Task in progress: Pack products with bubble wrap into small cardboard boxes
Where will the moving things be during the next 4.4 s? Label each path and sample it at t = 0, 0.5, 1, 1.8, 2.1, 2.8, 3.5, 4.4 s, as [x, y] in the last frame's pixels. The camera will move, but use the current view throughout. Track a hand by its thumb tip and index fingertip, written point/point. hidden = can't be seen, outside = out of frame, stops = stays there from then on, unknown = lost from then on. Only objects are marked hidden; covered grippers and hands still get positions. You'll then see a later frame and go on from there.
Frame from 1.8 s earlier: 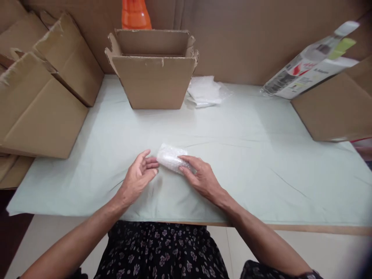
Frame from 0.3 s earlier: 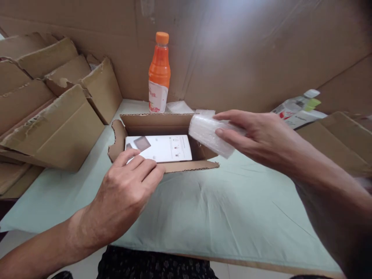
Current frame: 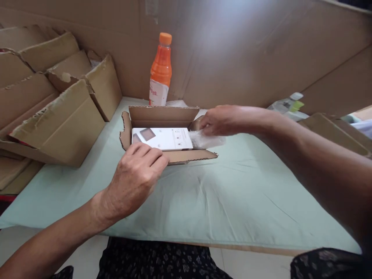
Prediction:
small cardboard box with white product: [166, 138] [167, 138] [167, 136] [195, 143] [133, 128] [124, 92] [133, 93] [133, 93]
small cardboard box with snack packets: [334, 132] [334, 132] [334, 132] [334, 132] [334, 132] [334, 132] [334, 132] outside
bubble wrap piece: [208, 134] [202, 139] [198, 141] [198, 141] hidden hidden hidden hidden
left hand: [155, 161]/[165, 163] [157, 160]/[165, 164] [147, 167]/[159, 156] [158, 154]/[155, 142] [117, 130]/[106, 122] [118, 124]/[116, 122] [132, 141]/[133, 138] [145, 153]/[146, 150]

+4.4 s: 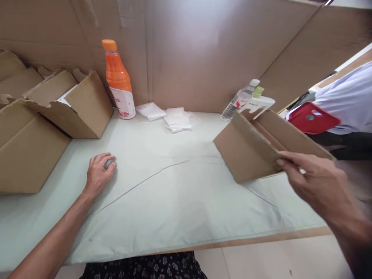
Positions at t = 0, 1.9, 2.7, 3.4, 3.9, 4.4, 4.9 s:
small cardboard box with snack packets: [264, 146] [138, 135] [138, 116] [128, 109] stops
bubble wrap piece: [151, 111] [200, 141] [185, 161] [185, 161] [172, 163] [150, 180] [154, 179]
left hand: [114, 162]/[116, 159] [123, 161]/[117, 155] [123, 140]/[119, 133] [112, 131]/[109, 129] [148, 158]/[140, 138] [125, 174]/[130, 159] [132, 190]/[137, 177]
right hand: [280, 161]/[270, 156] [205, 136]/[204, 137] [159, 132]/[159, 125] [200, 155]/[197, 152] [192, 158]/[187, 156] [182, 164]/[182, 156] [170, 174]/[166, 166]

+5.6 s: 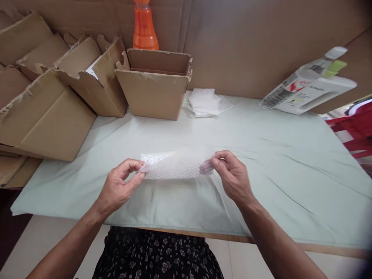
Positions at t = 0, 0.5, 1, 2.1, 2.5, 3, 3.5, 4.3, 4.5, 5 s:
bubble wrap piece: [176, 165] [170, 157] [170, 157] [164, 154] [165, 157] [167, 170] [164, 161] [162, 160] [164, 172] [159, 173]
left hand: [141, 173]/[139, 172] [143, 146]/[139, 132] [160, 172]/[166, 156] [141, 160]/[139, 146] [139, 155]/[140, 140] [150, 181]/[167, 168] [156, 178]/[161, 170] [154, 177]/[162, 173] [156, 174]/[162, 169] [154, 175]/[151, 155]
right hand: [214, 158]/[214, 161] [195, 139]/[196, 129] [204, 158]/[194, 150] [188, 156]/[188, 144] [184, 154]/[185, 155] [178, 188]/[178, 191] [178, 190]/[182, 162] [172, 178]/[164, 174] [170, 176]/[166, 170] [168, 174]/[167, 170]

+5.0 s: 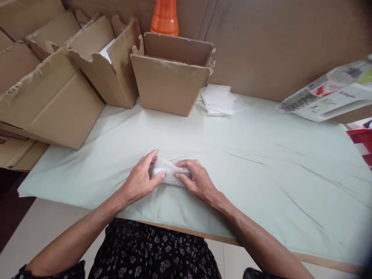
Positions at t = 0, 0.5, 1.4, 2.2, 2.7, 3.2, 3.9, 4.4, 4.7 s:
small cardboard box with snack packets: [173, 75] [173, 75] [174, 66] [185, 72] [103, 115] [70, 106] [55, 105] stops
bubble wrap piece: [170, 172] [191, 140] [166, 69] [115, 85] [66, 100] stops
left hand: [162, 173]/[159, 152] [165, 83]/[173, 63] [158, 86]/[165, 89] [160, 91]/[155, 74] [107, 169]/[81, 154] [114, 166]/[91, 148] [136, 175]/[135, 158] [168, 186]/[169, 168] [171, 209]/[182, 201]
right hand: [176, 173]/[175, 169] [199, 148]/[198, 145] [177, 86]/[178, 87] [204, 93]/[204, 89] [154, 117]/[150, 109] [121, 125]/[129, 108] [129, 130]/[130, 124] [147, 124]/[146, 120] [145, 115]/[143, 112]

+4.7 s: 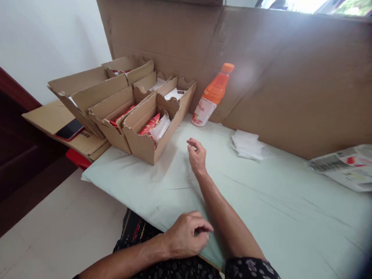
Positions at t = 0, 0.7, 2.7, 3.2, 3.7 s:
bubble wrap piece: [161, 128] [159, 111] hidden hidden hidden
bubble wrap piece: hidden hidden hidden [139, 105] [219, 96]
bubble wrap piece: [158, 84] [158, 84] [158, 84] [150, 89] [233, 99]
left hand: [203, 233]/[213, 228] [155, 114]/[155, 105] [142, 113]/[140, 116] [134, 109]/[134, 112] [208, 96]/[213, 95]
right hand: [190, 144]/[187, 140] [162, 102]/[163, 106] [185, 86]/[186, 85] [151, 89]/[154, 86] [234, 103]/[239, 104]

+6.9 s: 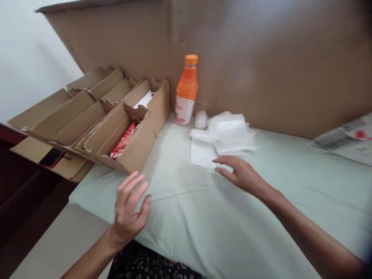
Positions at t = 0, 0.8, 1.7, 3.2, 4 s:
small cardboard box with snack packets: [116, 141] [116, 141] [116, 141] [120, 142] [195, 182]
bubble wrap piece: [230, 132] [222, 132] [219, 136] stops
left hand: [147, 191]/[151, 179] [141, 189]/[141, 176] [186, 173]/[190, 166] [133, 182]/[122, 171] [166, 195]/[159, 188]
right hand: [216, 166]/[210, 162] [216, 145]/[222, 137] [216, 176]/[217, 168] [152, 138]/[152, 130] [237, 191]/[233, 194]

